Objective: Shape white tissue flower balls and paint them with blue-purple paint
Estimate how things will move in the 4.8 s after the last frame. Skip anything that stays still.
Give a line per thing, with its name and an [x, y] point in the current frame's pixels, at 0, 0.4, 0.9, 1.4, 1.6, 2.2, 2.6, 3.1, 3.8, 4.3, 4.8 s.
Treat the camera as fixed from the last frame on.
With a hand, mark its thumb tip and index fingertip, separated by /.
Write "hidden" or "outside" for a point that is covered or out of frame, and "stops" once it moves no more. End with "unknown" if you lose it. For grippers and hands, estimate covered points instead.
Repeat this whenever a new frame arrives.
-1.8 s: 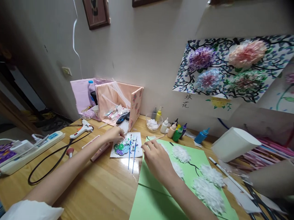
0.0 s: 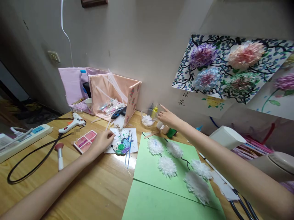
white paint squeeze bottle: [160, 124] [140, 118] [129, 127] [131, 130] [131, 132] [130, 135] stops
left hand: [116, 135]/[115, 139] [133, 133]/[133, 121] [135, 129]/[132, 123] [136, 136]/[138, 130] [136, 138]/[137, 131] [134, 140]/[135, 133] [135, 140]/[135, 134] [134, 140]/[134, 134] [135, 140]/[137, 134] stops
right hand: [163, 118]/[160, 123] [147, 121]/[143, 119] [124, 133]/[124, 127] [127, 136]/[125, 127] [128, 137]/[126, 129] [128, 137]/[126, 133] [128, 137]/[126, 135] stops

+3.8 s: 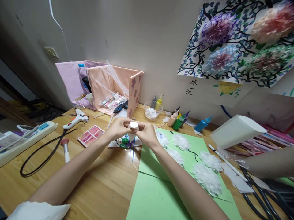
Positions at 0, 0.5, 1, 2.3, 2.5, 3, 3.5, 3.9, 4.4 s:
left hand: [138, 133]/[140, 127] [138, 133]/[140, 127] [139, 132]/[140, 127] [135, 131]/[133, 126] [132, 129]/[130, 126] [130, 127]/[130, 127] stops
right hand: [132, 130]/[129, 128] [132, 130]/[129, 129] [132, 130]/[130, 129] [132, 130]/[134, 129] [129, 130]/[132, 130] [132, 131]/[132, 130] [136, 130]/[137, 132] stops

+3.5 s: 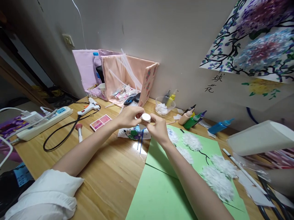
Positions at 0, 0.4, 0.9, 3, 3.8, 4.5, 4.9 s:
white paint squeeze bottle: [145, 119] [145, 119] [144, 119] [179, 107] [220, 114] [214, 121] [214, 123]
left hand: [140, 119]/[142, 119] [141, 119]/[143, 119] [141, 118]/[142, 118] [190, 116]/[184, 114] [242, 126]/[229, 121] [221, 129]/[217, 124] [221, 128]/[216, 123]
right hand: [147, 123]/[148, 124] [147, 123]/[148, 124] [146, 121]/[149, 124] [239, 127]/[232, 124] [221, 128]/[223, 119] [231, 133]/[231, 128] [228, 133]/[229, 127]

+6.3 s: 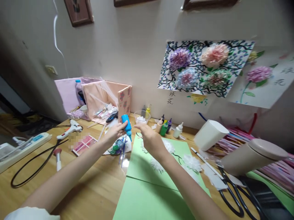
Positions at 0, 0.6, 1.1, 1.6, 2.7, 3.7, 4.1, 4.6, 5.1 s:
blue paint squeeze bottle: [126, 125] [112, 127] [114, 130] [114, 132] [116, 131] [118, 131] stops
left hand: [129, 122]/[130, 125] [125, 133]/[123, 127] [124, 137]/[126, 132] [123, 137]/[125, 134] stops
right hand: [141, 133]/[133, 128] [119, 136]/[121, 132] [122, 135]/[122, 132] [121, 135]/[122, 134] stops

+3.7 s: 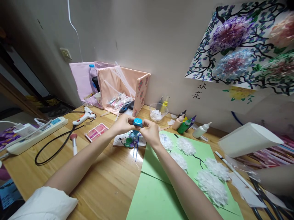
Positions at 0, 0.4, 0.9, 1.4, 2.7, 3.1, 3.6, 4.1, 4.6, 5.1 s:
blue paint squeeze bottle: [138, 124] [138, 123] [138, 124] [137, 124] [181, 104] [230, 126] [217, 131] [211, 127] [210, 129] [210, 132]
purple paint squeeze bottle: [191, 122] [191, 122] [191, 122] [191, 122] [191, 122] [192, 122] [192, 122] [192, 122] [205, 108] [184, 117]
left hand: [140, 130]/[140, 127] [140, 129]/[141, 127] [140, 130]/[140, 127] [140, 128]/[141, 126] [194, 110]/[188, 106] [253, 131]/[240, 127] [199, 121]/[197, 114] [196, 121]/[193, 117] [210, 107]/[205, 103] [179, 123]/[172, 115]
right hand: [137, 126]/[140, 129] [137, 126]/[140, 129] [136, 126]/[141, 129] [137, 126]/[140, 128] [188, 112]/[183, 111] [231, 131]/[228, 128] [215, 134]/[217, 133] [208, 129]/[210, 128] [216, 132]/[219, 124] [203, 120]/[193, 114]

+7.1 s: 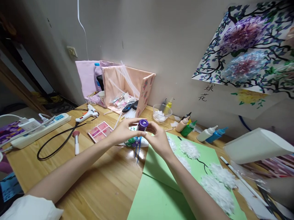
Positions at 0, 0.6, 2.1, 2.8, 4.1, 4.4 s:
left hand: [147, 135]/[149, 121] [146, 137]/[149, 129] [146, 136]/[147, 131] [145, 136]/[147, 131] [141, 130]/[145, 128] [141, 132]/[145, 129]
right hand: [141, 132]/[140, 125] [142, 134]/[142, 132] stops

